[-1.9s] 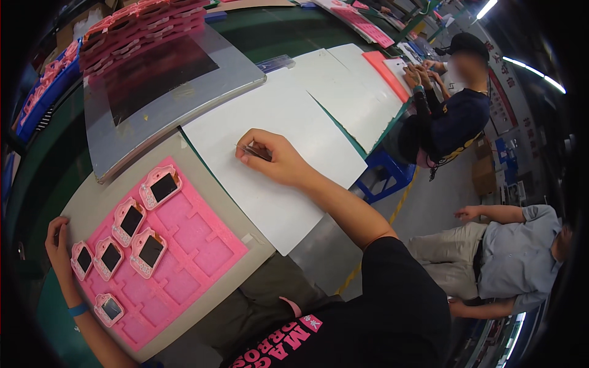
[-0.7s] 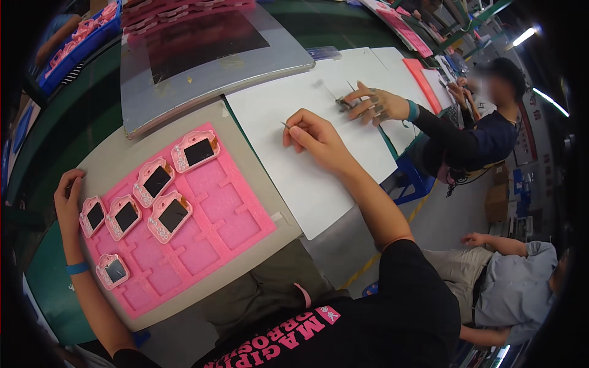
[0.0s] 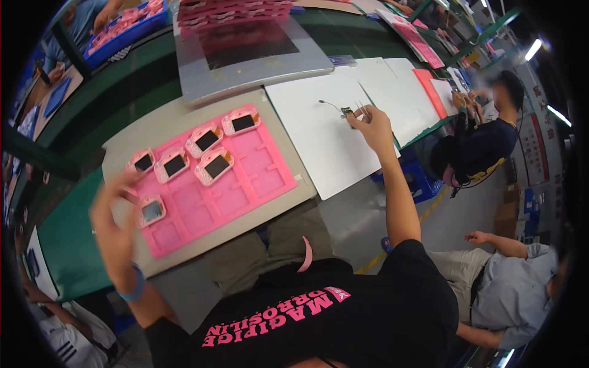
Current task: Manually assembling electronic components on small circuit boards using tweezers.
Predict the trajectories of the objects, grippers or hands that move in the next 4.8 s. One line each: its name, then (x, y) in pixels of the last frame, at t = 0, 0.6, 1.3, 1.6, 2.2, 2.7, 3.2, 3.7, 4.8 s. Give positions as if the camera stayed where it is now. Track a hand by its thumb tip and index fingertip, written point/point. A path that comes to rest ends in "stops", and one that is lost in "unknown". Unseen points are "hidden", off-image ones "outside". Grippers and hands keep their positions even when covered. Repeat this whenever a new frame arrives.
metal tweezers: (363, 112) (259, 190) (275, 207) (267, 216) (259, 223) (249, 213) (247, 211) (247, 210) (276, 197)
green circuit board with battery: (350, 117) (192, 251) (221, 224) (236, 183) (228, 185) (225, 200) (230, 201) (231, 201) (242, 196)
pink toy casing with screen: (214, 167) (214, 167) (214, 167) (214, 167) (214, 167) (234, 198) (235, 197) (235, 197) (245, 185)
left hand: (147, 208)/(145, 180) (204, 241)/(212, 231) (218, 214)/(225, 219) (242, 188)/(231, 186) (237, 193)/(228, 187) (229, 209)/(228, 206) (232, 212)/(236, 210) (234, 210)/(237, 209) (240, 190)/(243, 186)
right hand: (348, 121)/(353, 120) (251, 203)/(241, 187) (274, 213)/(265, 215) (274, 218)/(263, 225) (255, 213)/(249, 221) (255, 218)/(252, 224) (258, 222)/(258, 221) (258, 219)/(258, 221) (277, 210)/(271, 202)

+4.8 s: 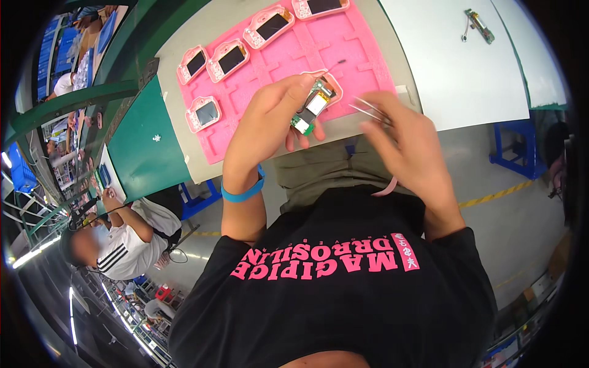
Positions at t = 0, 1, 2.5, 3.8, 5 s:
metal tweezers: (370, 110) (327, 100) (488, 30) (360, 119) (331, 132)
green circuit board with battery: (312, 106) (318, 96) hidden hidden hidden
green circuit board with battery: (480, 26) (480, 26) (480, 28) (249, 140) (283, 82)
pink toy casing with screen: (324, 88) (312, 92) (128, 71) stops
left hand: (318, 94)/(327, 88) (315, 115)/(297, 77) (287, 129)/(294, 99) (280, 125)/(289, 124) (303, 91)/(298, 73)
right hand: (367, 128)/(361, 115) (340, 92)/(331, 83) (483, 34)/(489, 36) (358, 129)/(349, 129) (327, 120)/(321, 130)

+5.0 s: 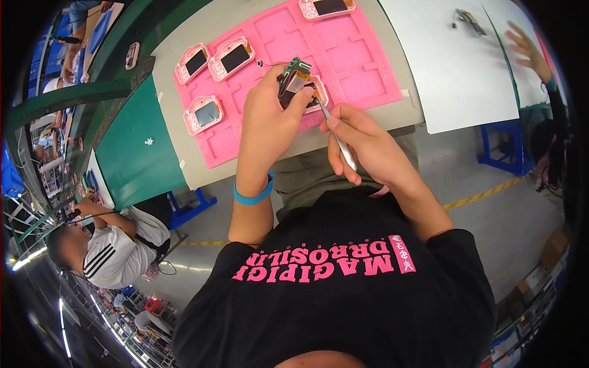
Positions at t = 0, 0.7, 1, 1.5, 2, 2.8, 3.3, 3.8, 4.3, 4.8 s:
metal tweezers: (336, 133) (323, 118) (324, 118) (325, 118) (327, 121) (319, 100) (329, 93) (447, 55) (448, 36) (373, 139)
green circuit board with battery: (294, 81) (288, 110) (289, 110) (289, 111) (292, 107) (309, 103) (315, 99) (220, 46) hidden hidden
green circuit board with battery: (470, 23) (470, 23) (470, 23) (470, 23) (470, 23) (470, 23) (470, 23) (470, 23) (447, 21) (362, 136)
pink toy casing with screen: (313, 94) (313, 94) (313, 94) (313, 94) (313, 94) (312, 103) (314, 97) (218, 41) (172, 13) (172, 13)
pink toy casing with screen: (232, 58) (232, 58) (232, 58) (232, 58) (232, 58) (232, 58) (232, 58) (232, 58) (231, 59) (292, 94)
left hand: (308, 92)/(303, 74) (295, 114)/(302, 102) (297, 114)/(303, 105) (297, 115)/(303, 103) (306, 106)/(310, 106) (301, 122)/(296, 82) (317, 120)/(301, 80) (212, 70)/(190, 41) (230, 76)/(225, 65) (302, 158)/(300, 141)
right hand: (333, 121)/(325, 132) (330, 137)/(332, 136) (333, 136)/(338, 133) (335, 135)/(339, 130) (339, 141)/(341, 133) (328, 107)/(327, 91) (333, 97)/(330, 85) (435, 57)/(439, 48) (443, 41)/(449, 34) (360, 150)/(365, 134)

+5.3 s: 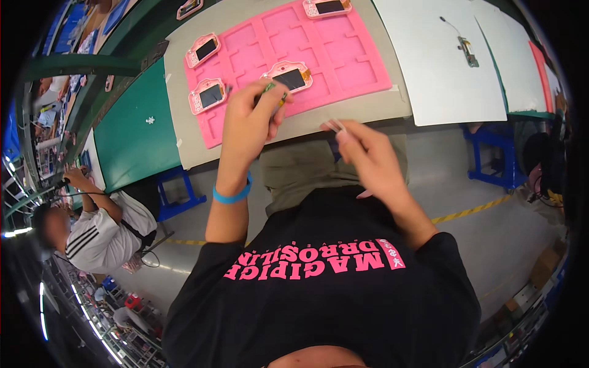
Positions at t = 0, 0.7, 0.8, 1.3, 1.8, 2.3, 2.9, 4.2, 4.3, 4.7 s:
metal tweezers: (337, 127) (311, 93) (308, 91) (309, 94) (305, 102) (306, 107) (312, 110) (322, 108) (351, 99) (326, 95)
green circuit board with battery: (273, 95) (277, 68) (275, 67) (264, 74) (266, 79) (250, 93) (277, 105) (290, 92) (300, 101) (299, 94)
pink toy casing with screen: (288, 79) (288, 79) (288, 79) (288, 79) (288, 79) (283, 94) (291, 92) (291, 92) (311, 83) (304, 93)
left hand: (279, 88)/(289, 97) (296, 73)/(290, 62) (295, 73)/(289, 62) (282, 80)/(277, 68) (287, 85)/(279, 65) (265, 97)/(265, 85) (288, 105)/(295, 100) (304, 91)/(308, 94) (307, 80)/(312, 87) (273, 76)/(297, 79)
right hand: (337, 141)/(326, 133) (317, 99)/(311, 109) (316, 100)/(312, 110) (315, 105)/(314, 114) (313, 115)/(310, 119) (314, 117)/(315, 120) (324, 124)/(326, 125) (333, 129)/(334, 124) (352, 117)/(350, 108) (326, 103)/(318, 87)

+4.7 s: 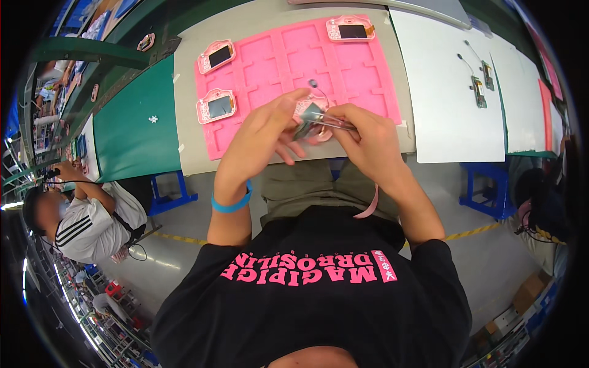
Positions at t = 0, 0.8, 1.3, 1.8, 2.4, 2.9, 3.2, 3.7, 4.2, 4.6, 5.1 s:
metal tweezers: (335, 122) (334, 119) (334, 111) (366, 125) (481, 103) (441, 119) (341, 185) (358, 176) (359, 136) (341, 137) (341, 132)
green circuit board with battery: (310, 121) (311, 111) (316, 110) (214, 25) hidden hidden hidden hidden hidden hidden hidden
green circuit board with battery: (478, 92) (478, 92) (478, 92) (478, 92) (477, 93) (438, 105) (331, 169) (280, 155) (323, 88) (315, 85) (313, 85)
pink toy casing with screen: (315, 120) (313, 109) (313, 107) (203, 20) outside stops
pink toy casing with screen: (217, 56) (217, 56) (217, 56) (217, 56) (219, 55) (328, 103) stops
left hand: (286, 98)/(309, 102) (302, 122)/(298, 79) (310, 129)/(306, 88) (211, 43)/(195, 26) (215, 73)/(215, 65) (339, 169)/(339, 156) (322, 144)/(340, 129) (286, 144)/(294, 154) (329, 93)/(324, 93) (325, 99)/(322, 88) (324, 100)/(323, 83)
right hand: (334, 130)/(329, 114) (334, 126)/(332, 109) (336, 117)/(337, 103) (362, 134)/(365, 124) (473, 99)/(479, 100) (432, 124)/(437, 111) (331, 183)/(340, 159) (352, 185)/(348, 169) (367, 144)/(352, 141) (344, 130)/(332, 133) (343, 131)/(334, 136)

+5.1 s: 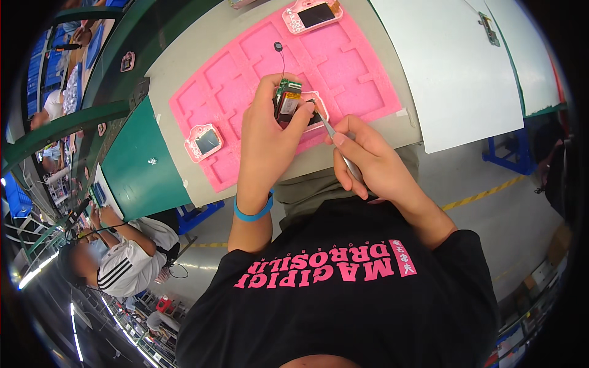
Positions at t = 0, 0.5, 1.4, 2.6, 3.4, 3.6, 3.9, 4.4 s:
metal tweezers: (335, 138) (327, 138) (327, 137) (325, 123) (382, 114) (398, 111) (475, 52) (457, 107)
green circuit board with battery: (288, 100) (282, 128) (288, 133) (305, 123) (171, 55) hidden hidden hidden
green circuit board with battery: hidden hidden (469, 56) (469, 56) (469, 56) (469, 56) (466, 49) (429, 119)
pink toy casing with screen: (312, 110) (307, 117) (310, 118) (306, 118) (159, 62) (128, 47) (128, 47) hidden
pink toy casing with screen: (204, 142) (204, 142) (204, 142) (204, 142) (204, 142) (204, 142) (205, 135) (294, 150)
left hand: (309, 107)/(302, 88) (294, 123)/(294, 110) (302, 132)/(309, 127) (303, 136)/(292, 101) (184, 77)/(162, 63) (177, 73)/(161, 60) (222, 151)/(217, 142) (351, 182)/(349, 163)
right hand: (337, 137)/(328, 144) (336, 149)/(332, 150) (340, 155)/(340, 147) (333, 121)/(322, 106) (371, 120)/(375, 116) (385, 116)/(388, 114) (470, 56)/(475, 53) (436, 114)/(440, 104)

